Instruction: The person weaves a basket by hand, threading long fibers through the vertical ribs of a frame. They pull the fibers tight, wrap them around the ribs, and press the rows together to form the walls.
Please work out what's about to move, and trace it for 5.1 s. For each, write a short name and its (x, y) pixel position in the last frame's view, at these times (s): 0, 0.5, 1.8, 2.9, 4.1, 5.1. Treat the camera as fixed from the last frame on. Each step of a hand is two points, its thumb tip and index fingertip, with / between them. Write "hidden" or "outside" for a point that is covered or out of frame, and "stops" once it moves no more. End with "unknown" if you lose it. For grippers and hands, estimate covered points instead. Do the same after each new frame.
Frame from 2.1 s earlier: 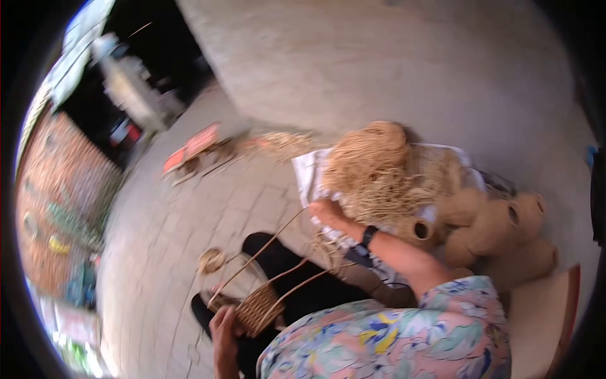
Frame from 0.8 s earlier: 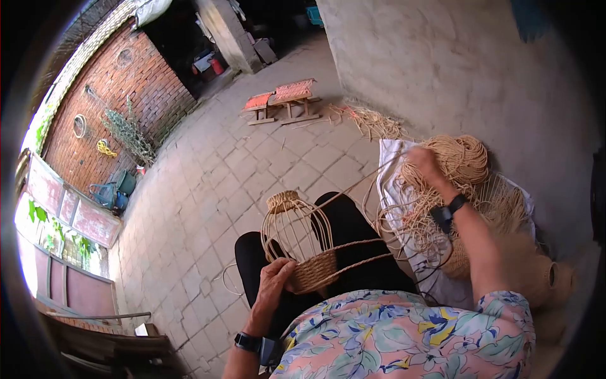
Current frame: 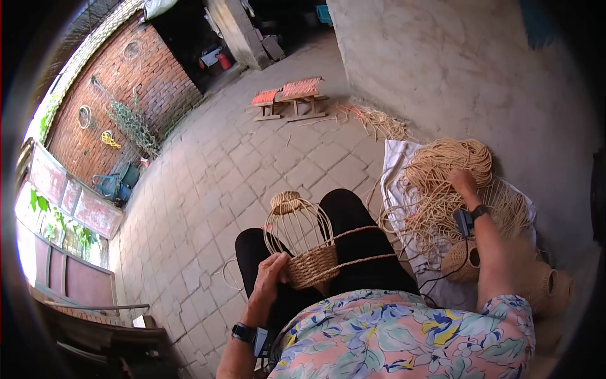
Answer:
long tan weaving fiber: (356, 230) (350, 216) (330, 196) (323, 192) (353, 204) (349, 235)
left hand: (284, 253)/(292, 263) (281, 251)/(277, 250) (299, 250)/(296, 256) (292, 246)/(290, 241) (293, 242)/(293, 235) (270, 242)/(270, 239)
right hand: (446, 171)/(450, 173) (345, 219)/(336, 229) (307, 230)/(308, 229) (317, 217)/(316, 208) (380, 204)/(385, 206) (466, 150)/(462, 148)

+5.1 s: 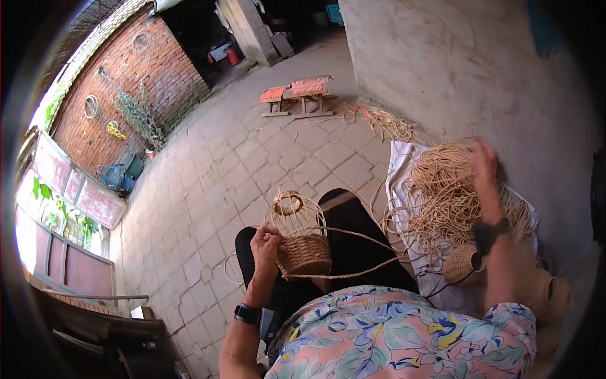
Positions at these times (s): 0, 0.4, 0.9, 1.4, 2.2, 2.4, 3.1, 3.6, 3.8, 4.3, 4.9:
partly woven basket with ribbed frame: (299, 239) (292, 222) (296, 204) (306, 232) (305, 234) (303, 234) (302, 238) (313, 244) (310, 246) (307, 236) (310, 238)
long tan weaving fiber: (355, 233) (358, 219) (334, 206) (357, 219) (353, 211) (361, 224) (353, 222) (325, 196) (321, 191) (350, 199) (304, 182)
left hand: (277, 236)/(276, 233) (267, 229)/(265, 227) (265, 215)/(259, 214) (286, 238)/(282, 238) (298, 250)/(292, 244) (296, 250)/(289, 245) (297, 247)/(296, 244) (304, 247)/(299, 241) (301, 248)/(300, 241) (306, 248)/(309, 250) (305, 248)/(303, 257)
right hand: (472, 154)/(469, 152) (407, 181)/(410, 173) (339, 205)/(336, 197) (426, 147)/(426, 142) (323, 242)/(319, 237) (326, 256)/(324, 251) (341, 228)/(336, 235) (301, 219)/(302, 220) (305, 229)/(301, 219) (362, 215)/(358, 222) (306, 206)/(306, 205)

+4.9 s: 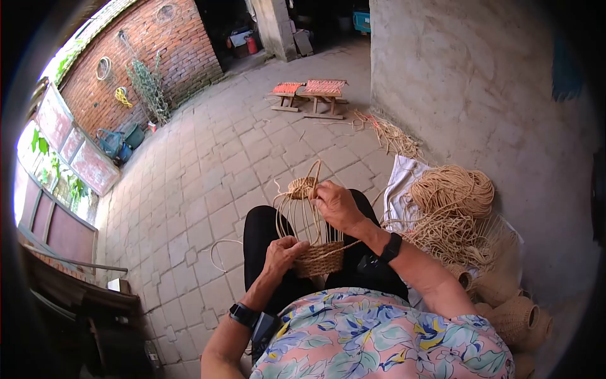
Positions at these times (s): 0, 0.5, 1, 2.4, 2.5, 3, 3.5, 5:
long tan weaving fiber: (316, 176) (334, 229) (356, 209) (337, 225) (346, 219) (353, 209) (316, 192) (337, 203)
left hand: (306, 242)/(302, 251) (296, 238)/(300, 249) (298, 240)/(296, 234) (300, 238)/(303, 237) (302, 239)/(304, 238) (322, 244)/(328, 234) (310, 235)/(312, 230) (306, 235)/(309, 234)
right hand: (315, 200)/(315, 199) (341, 230)/(335, 226) (374, 216)/(370, 224) (347, 228)/(346, 226) (355, 226)/(355, 228) (360, 214)/(360, 215) (328, 210)/(328, 203) (346, 208)/(351, 204)

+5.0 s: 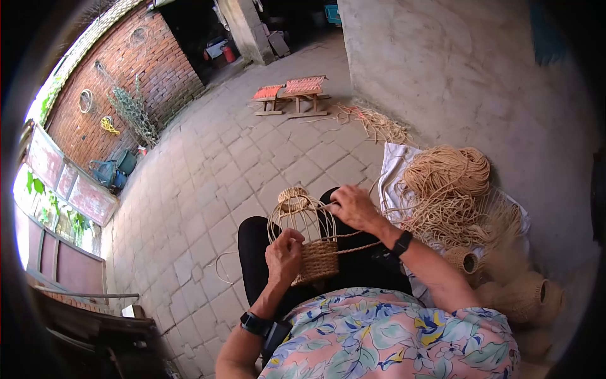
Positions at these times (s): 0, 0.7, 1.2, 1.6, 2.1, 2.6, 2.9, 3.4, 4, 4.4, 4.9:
long tan weaving fiber: (324, 205) (326, 231) (352, 212) (313, 195) (342, 218) (313, 201) (319, 220) (352, 223) (352, 216) (339, 189) (289, 207)
left hand: (296, 242)/(298, 240) (298, 245)/(298, 242) (304, 243)/(306, 244) (299, 250)/(301, 250) (297, 246)/(299, 236) (307, 239)/(308, 229) (290, 243)/(290, 237) (317, 240)/(323, 229) (300, 238)/(298, 234) (309, 232)/(312, 230) (296, 244)/(295, 237)
right hand: (334, 208)/(338, 203) (340, 233)/(336, 238) (343, 215)/(340, 219) (310, 216)/(310, 212) (348, 231)/(352, 236) (322, 212)/(322, 207) (324, 225)/(325, 216) (372, 208)/(373, 211) (337, 225)/(334, 232) (323, 203)/(321, 203) (302, 221)/(300, 209)

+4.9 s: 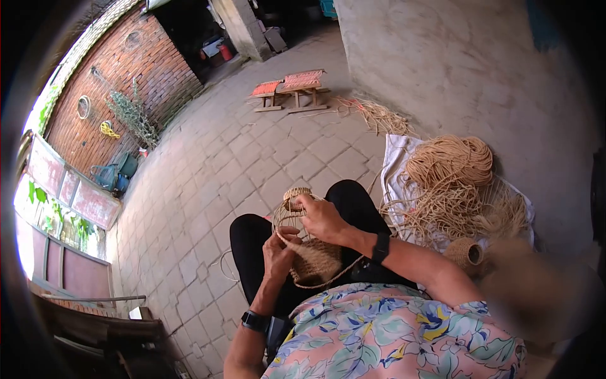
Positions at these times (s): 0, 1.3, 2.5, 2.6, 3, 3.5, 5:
partly woven basket with ribbed frame: (309, 246) (299, 236) (305, 229) (307, 229) (302, 231) (297, 225) (307, 236)
long tan weaving fiber: (290, 203) (306, 192) (342, 196) (324, 205) (337, 225) (346, 243) (333, 190)
left hand: (298, 240)/(297, 232) (293, 246)/(298, 248) (306, 238)/(309, 230) (304, 237)/(307, 230) (284, 232)/(285, 232) (267, 232)/(266, 233) (300, 239)/(300, 231)
right hand: (303, 216)/(301, 204) (304, 216)/(303, 213) (318, 207)/(319, 203) (316, 210)/(316, 205) (347, 209)/(346, 205) (374, 275)/(364, 265) (323, 221)/(334, 219)

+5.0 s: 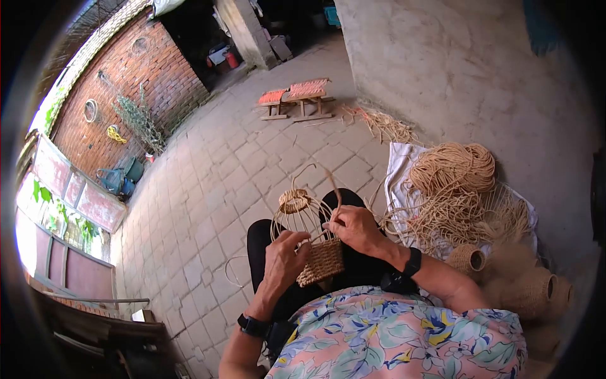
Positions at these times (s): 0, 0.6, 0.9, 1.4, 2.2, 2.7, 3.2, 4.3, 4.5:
long tan weaving fiber: (336, 197) (354, 217) (321, 213) (286, 215) (336, 206) (299, 196) (295, 200) (320, 227) (333, 220)
left hand: (304, 244)/(304, 236) (315, 245)/(312, 240) (308, 247)/(304, 245) (302, 251)/(301, 247) (306, 244)/(309, 252) (307, 245)/(296, 258) stops
right hand: (327, 227)/(337, 225) (345, 232)/(342, 237) (324, 215)/(322, 218) (297, 225)/(295, 221) (349, 219)/(347, 225) (311, 210)/(311, 209) (304, 210)/(303, 206) (326, 235)/(320, 228) (347, 226)/(343, 230)

